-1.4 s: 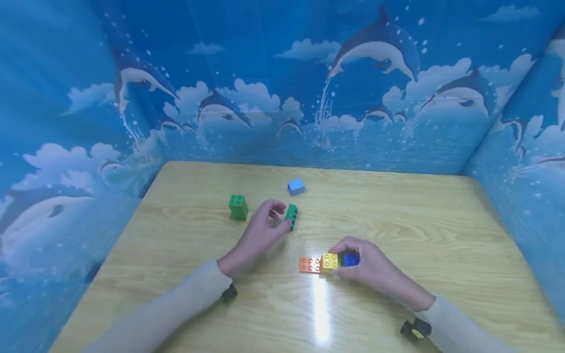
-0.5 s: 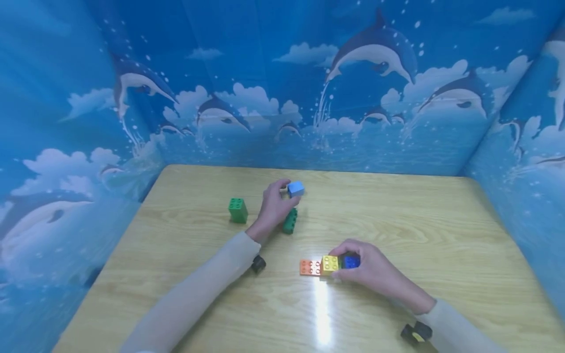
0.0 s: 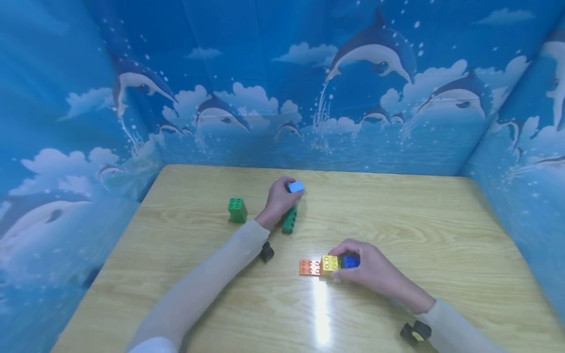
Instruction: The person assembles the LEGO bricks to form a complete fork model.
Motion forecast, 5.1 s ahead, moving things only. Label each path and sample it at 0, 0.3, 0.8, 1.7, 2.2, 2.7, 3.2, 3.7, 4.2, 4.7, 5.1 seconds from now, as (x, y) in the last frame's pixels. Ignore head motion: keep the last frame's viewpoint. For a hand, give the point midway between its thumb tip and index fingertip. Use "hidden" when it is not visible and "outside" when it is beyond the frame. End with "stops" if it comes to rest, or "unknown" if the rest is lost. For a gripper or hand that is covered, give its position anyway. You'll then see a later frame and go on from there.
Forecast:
light blue square brick: (296, 187) (295, 187) (295, 192) (298, 190) (300, 198) (300, 219) (303, 239) (305, 256) (306, 261) stops
left hand: (297, 186) (297, 186) (293, 189) (297, 185) (299, 194) (299, 217) (304, 238) (307, 255) (308, 260) stops

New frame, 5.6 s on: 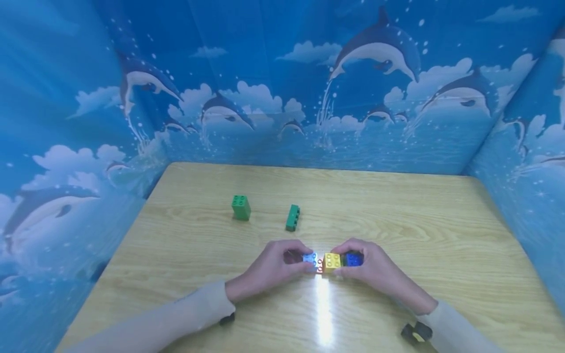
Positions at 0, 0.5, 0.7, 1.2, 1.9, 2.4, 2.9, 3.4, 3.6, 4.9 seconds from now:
dark green 2x4 brick: (293, 218) (293, 218) (293, 218) (293, 218) (293, 218) (293, 216) (296, 217) (295, 218) (297, 220) (313, 230)
left hand: (313, 262) (314, 260) (309, 258) (287, 233) (293, 222) (292, 221) (289, 217) (291, 216) (291, 220) (306, 232)

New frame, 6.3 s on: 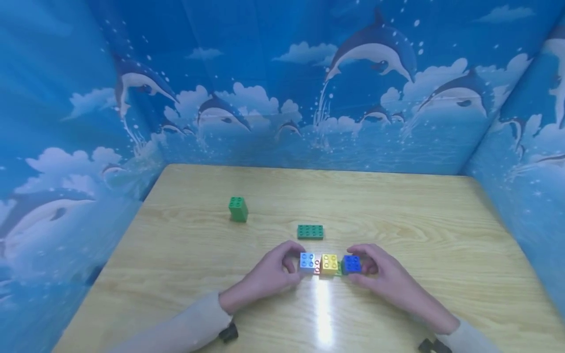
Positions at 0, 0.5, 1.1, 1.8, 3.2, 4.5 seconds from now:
light blue square brick: (306, 262) (306, 259) (297, 250) (292, 230) (291, 223) (291, 224)
orange and lime plates with yellow and dark blue bricks: (329, 265) (328, 263) (319, 254) (313, 231) (312, 226) (311, 227)
left hand: (302, 266) (303, 263) (294, 253) (289, 233) (301, 222) (305, 224)
right hand: (347, 264) (347, 264) (339, 252) (333, 232) (321, 222) (314, 224)

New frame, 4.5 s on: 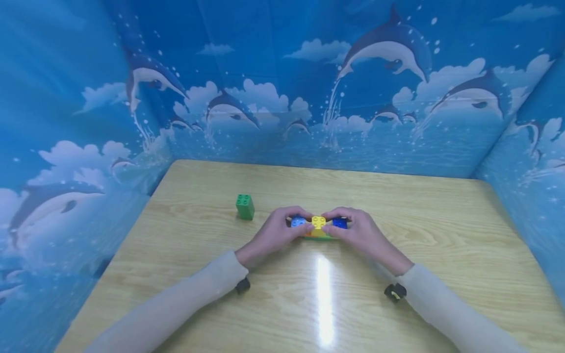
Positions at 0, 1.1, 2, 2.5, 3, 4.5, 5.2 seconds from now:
tall green brick stack: (245, 206) (245, 206) (245, 206) (245, 206) (245, 207) (270, 233) (299, 246)
left hand: (313, 223) (293, 229) (232, 213) (239, 203) (242, 207) (267, 234) (296, 248)

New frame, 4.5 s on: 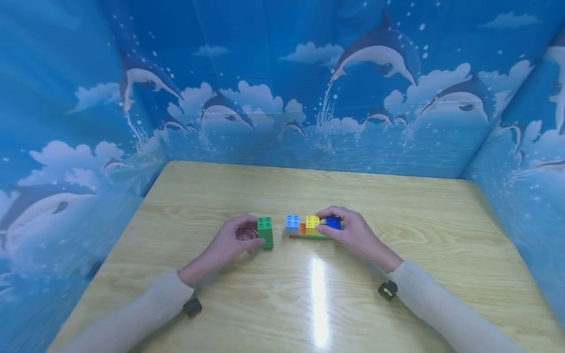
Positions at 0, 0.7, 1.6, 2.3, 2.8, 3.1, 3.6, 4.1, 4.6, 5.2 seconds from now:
light blue square brick: (292, 225) (292, 225) (292, 225) (292, 225) (292, 225) (292, 225) (293, 222) (297, 212) (297, 215) (295, 228)
dark green 2x4 brick: hidden hidden hidden hidden hidden hidden hidden (316, 232) (317, 236) (318, 249)
tall green brick stack: (265, 232) (294, 245) (318, 252) stops
left hand: (262, 234) (291, 247) (313, 256) (303, 258) (280, 232) (284, 227) (292, 225) (295, 213) (295, 216) (295, 230)
right hand: (316, 223) (315, 223) (316, 223) (316, 223) (332, 216) (336, 226) (334, 223) (341, 216) (346, 217) (347, 228)

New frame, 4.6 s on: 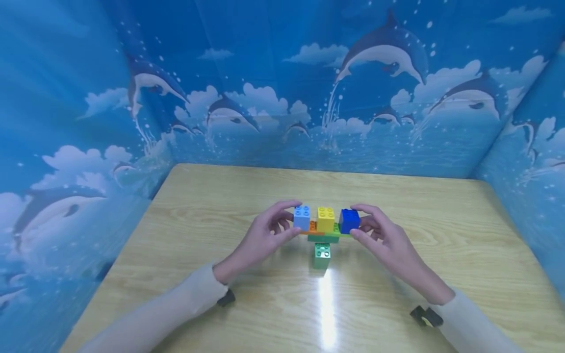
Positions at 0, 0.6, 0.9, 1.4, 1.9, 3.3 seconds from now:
light blue square brick: (302, 217) (301, 230) (301, 232) (302, 239) (301, 239) (307, 226)
dark green 2x4 brick: (323, 238) (324, 251) (324, 253) (325, 256) (325, 255) (330, 247)
tall green brick stack: (322, 257) (322, 257) (322, 257) (322, 257) (322, 257) (330, 273)
orange and lime plates with yellow and dark blue bricks: (325, 222) (326, 234) (326, 236) (328, 241) (326, 240) (330, 230)
left hand: (300, 217) (300, 232) (299, 236) (299, 243) (299, 244) (305, 230)
right hand: (352, 219) (353, 230) (354, 233) (356, 242) (355, 239) (353, 233)

